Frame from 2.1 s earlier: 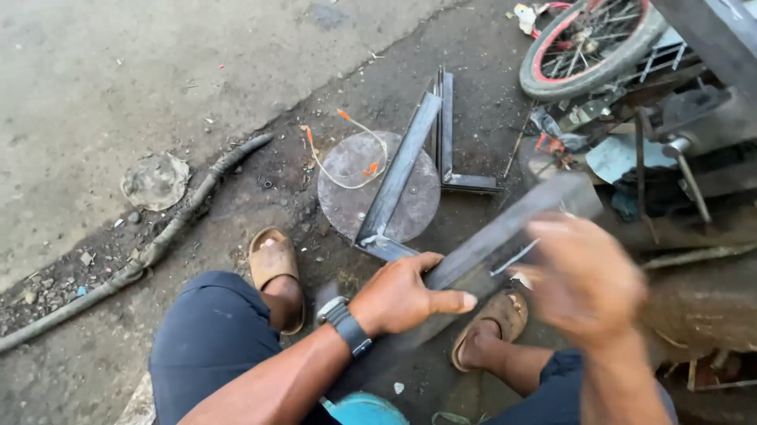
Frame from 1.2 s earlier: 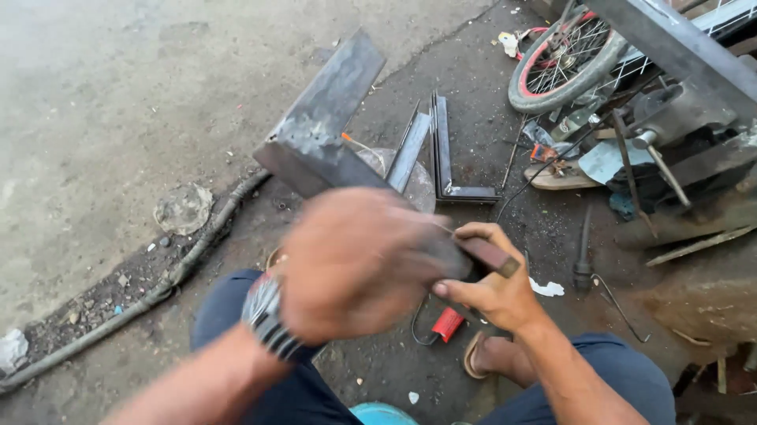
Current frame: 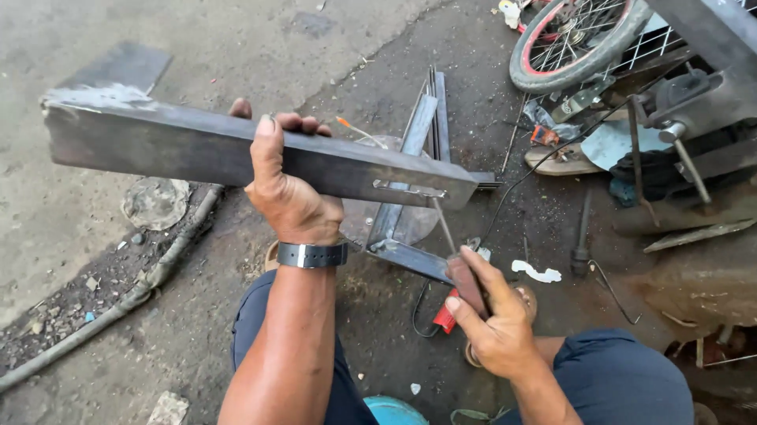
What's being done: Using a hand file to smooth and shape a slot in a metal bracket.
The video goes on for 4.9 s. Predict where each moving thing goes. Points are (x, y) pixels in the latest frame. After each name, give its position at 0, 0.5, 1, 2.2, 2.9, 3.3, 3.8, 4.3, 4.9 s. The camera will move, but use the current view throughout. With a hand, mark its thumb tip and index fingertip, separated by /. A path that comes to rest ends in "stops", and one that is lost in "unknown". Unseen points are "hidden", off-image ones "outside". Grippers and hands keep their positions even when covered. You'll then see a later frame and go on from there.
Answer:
slotted steel bracket: (254, 153) (247, 156) (248, 177) (266, 189) (262, 193) (272, 195) (276, 196) (263, 201) (261, 197)
hand file with brown handle: (459, 266) (403, 243) (412, 238) (395, 240) (431, 251) (393, 248) (438, 285) (369, 261) (428, 263)
left hand: (268, 125)/(240, 105) (288, 138)/(254, 114) (247, 160)/(267, 147) (269, 154)/(289, 138) (282, 156)/(301, 150) (292, 161)/(312, 153) (241, 157)/(273, 165) (235, 164)/(264, 168) (236, 160)/(263, 165)
right hand: (453, 300)/(466, 251) (392, 265)/(408, 222) (401, 256)/(408, 221) (389, 256)/(398, 215) (432, 267)/(440, 234) (390, 269)/(399, 230) (428, 307)/(448, 268) (376, 282)/(397, 221) (427, 292)/(445, 251)

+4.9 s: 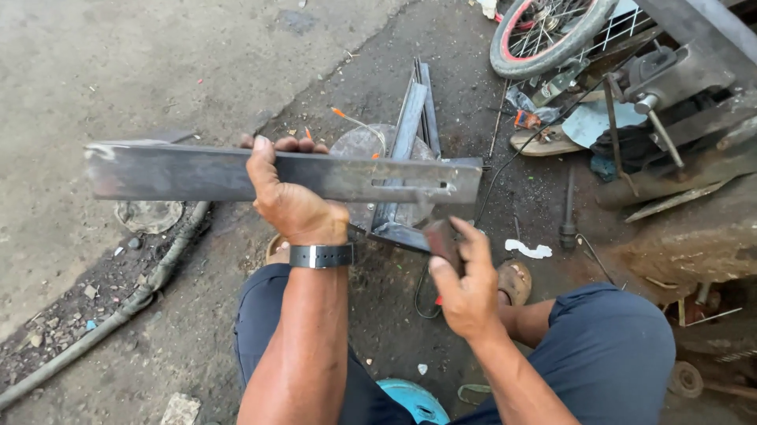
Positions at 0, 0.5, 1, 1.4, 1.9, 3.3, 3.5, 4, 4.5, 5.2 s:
slotted steel bracket: (284, 175) (263, 178) (315, 173) (331, 164) (329, 159) (274, 146) (275, 153) (257, 158) (264, 165) (298, 162)
hand file with brown handle: (438, 234) (426, 243) (438, 219) (407, 221) (422, 220) (416, 216) (420, 211) (392, 209) (408, 198) (417, 202)
left hand: (260, 140)/(284, 144) (290, 140)/(263, 129) (295, 152)/(253, 130) (310, 136)/(270, 115) (314, 137)/(285, 114) (282, 142)/(258, 101) (298, 138)/(265, 110) (277, 138)/(244, 115) (274, 149)/(244, 119) (265, 145)/(286, 136)
right hand: (438, 261)/(453, 222) (432, 268)/(434, 232) (443, 234)/(446, 209) (413, 239)/(414, 212) (424, 235)/(423, 216) (423, 234)/(426, 201) (424, 229)/(428, 191) (396, 223)/(398, 195) (406, 194)/(411, 185) (417, 210)/(417, 193)

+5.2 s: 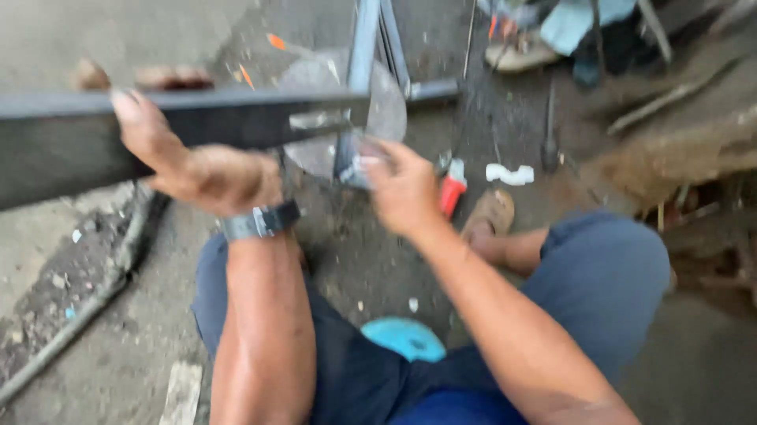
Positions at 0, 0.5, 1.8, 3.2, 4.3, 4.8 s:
slotted steel bracket: (183, 124) (158, 123) (145, 128) (286, 146) (296, 133) (319, 157)
hand file with brown handle: (369, 151) (418, 186) (428, 198) (456, 278) (419, 277) (467, 197)
left hand: (121, 106)/(161, 90) (79, 98)/(80, 64) (106, 92)/(170, 98) (214, 66)/(246, 74) (253, 57)/(274, 62) (278, 75)/(306, 91)
right hand: (369, 161)/(369, 141) (422, 198)/(417, 186) (436, 223)/(444, 182) (467, 293)/(461, 263) (432, 293)/(423, 266) (473, 235)/(486, 193)

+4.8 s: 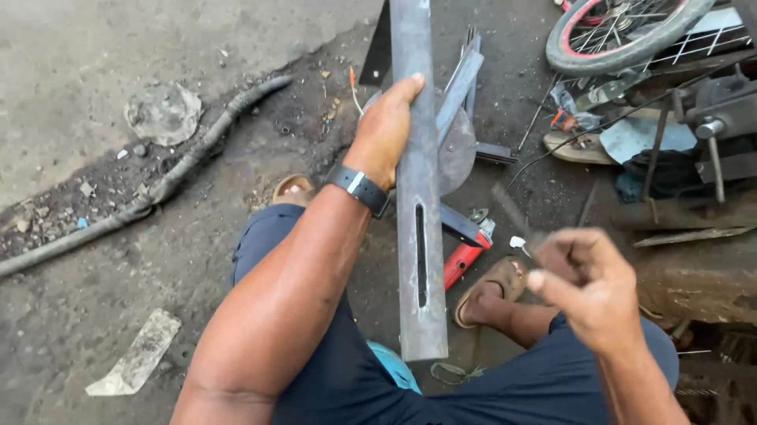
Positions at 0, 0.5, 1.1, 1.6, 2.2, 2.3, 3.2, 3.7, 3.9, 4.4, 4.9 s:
slotted steel bracket: (418, 159) (425, 157) (417, 151) (428, 158) (438, 157) (437, 156) (436, 157) (426, 145) (416, 131) (436, 150) (422, 138)
hand file with brown handle: (535, 242) (489, 280) (483, 311) (480, 256) (500, 301) (482, 330) (483, 263) (506, 325) (520, 297) (451, 295) (462, 331)
left hand: (418, 77)/(431, 99) (424, 70)/(427, 70) (415, 71)/(422, 76) (426, 78)/(433, 85) (441, 83)/(447, 94) (437, 86)/(445, 92) (440, 83)/(451, 90) (426, 62)/(427, 64) (418, 49)/(404, 44) (434, 72)/(452, 107) (408, 50)/(443, 96)
right hand: (531, 277)/(553, 244) (497, 307)/(497, 275) (485, 337)/(487, 309) (482, 282)/(490, 254) (496, 303)/(497, 294) (483, 350)/(483, 327) (485, 277)/(494, 251) (513, 351)/(512, 331) (499, 331)/(517, 271) (481, 300)/(437, 250) (481, 358)/(477, 316)

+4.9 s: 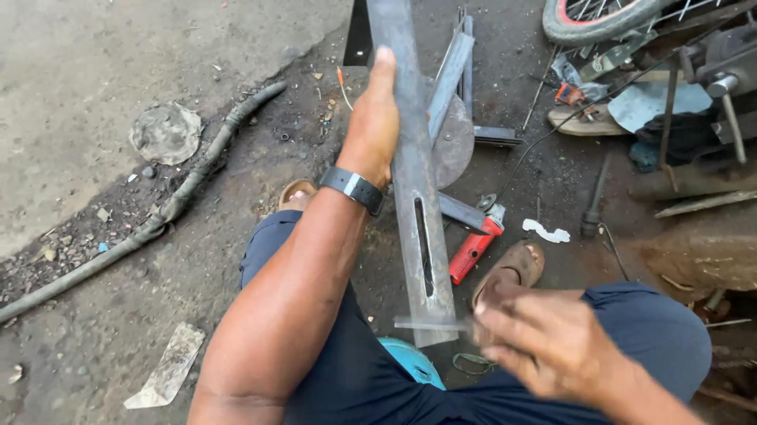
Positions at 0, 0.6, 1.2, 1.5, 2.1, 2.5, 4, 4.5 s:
slotted steel bracket: (409, 136) (425, 165) (389, 114) (360, 102) (344, 104) (315, 94) (273, 127) (278, 114)
hand file with brown handle: (467, 328) (499, 287) (534, 288) (499, 250) (480, 233) (488, 242) (459, 221) (456, 216)
left hand: (381, 49)/(427, 90) (408, 74)/(433, 96) (387, 61)/(341, 55) (394, 87)/(335, 65) (388, 98)/(317, 87) (377, 101)/(317, 81) (345, 133)/(342, 106) (359, 132)/(344, 94)
right hand: (490, 354)/(482, 312) (499, 300)/(498, 285) (533, 309)/(548, 280) (495, 264)/(506, 238) (475, 245)/(483, 216) (486, 263)/(485, 223) (456, 232)/(453, 205) (455, 222)/(452, 198)

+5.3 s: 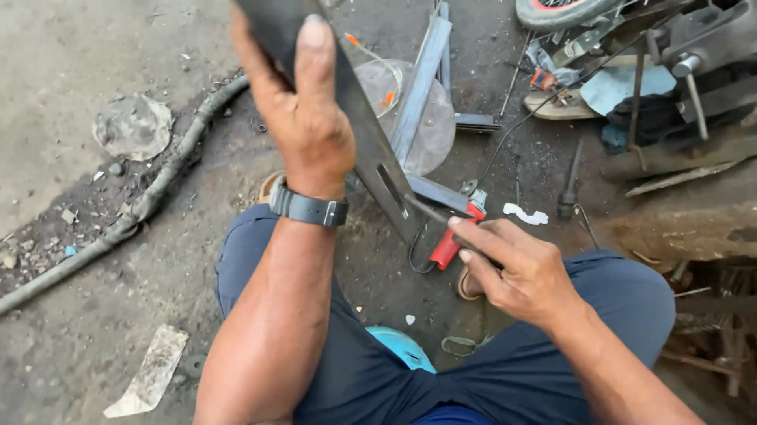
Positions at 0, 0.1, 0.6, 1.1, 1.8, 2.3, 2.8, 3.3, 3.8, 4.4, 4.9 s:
slotted steel bracket: (337, 83) (351, 100) (385, 125) (385, 127) (380, 126) (391, 149) (396, 149) (393, 144) (396, 142) (380, 131) (381, 130)
hand file with brown handle: (455, 230) (449, 242) (455, 228) (471, 194) (457, 298) (452, 322) (452, 282) (476, 280) (504, 291) (480, 311) (469, 231)
left hand: (313, 34)/outside (320, 34)/outside (364, 48)/(339, 33) (373, 51)/(368, 42) (363, 51)/(371, 52) (373, 52)/(385, 58) (384, 66)/(392, 73) (375, 58)/(387, 71) (370, 52)/(389, 73) (358, 47)/(379, 77) (352, 46)/(375, 67)
right hand: (470, 250)/(456, 223) (466, 258)/(448, 237) (473, 244)/(451, 230) (484, 201)/(459, 186) (488, 307)/(433, 265) (463, 311)/(412, 284) (467, 278)/(413, 239) (471, 298)/(471, 275) (488, 294)/(498, 259) (485, 333)/(491, 296) (467, 249)/(485, 224)

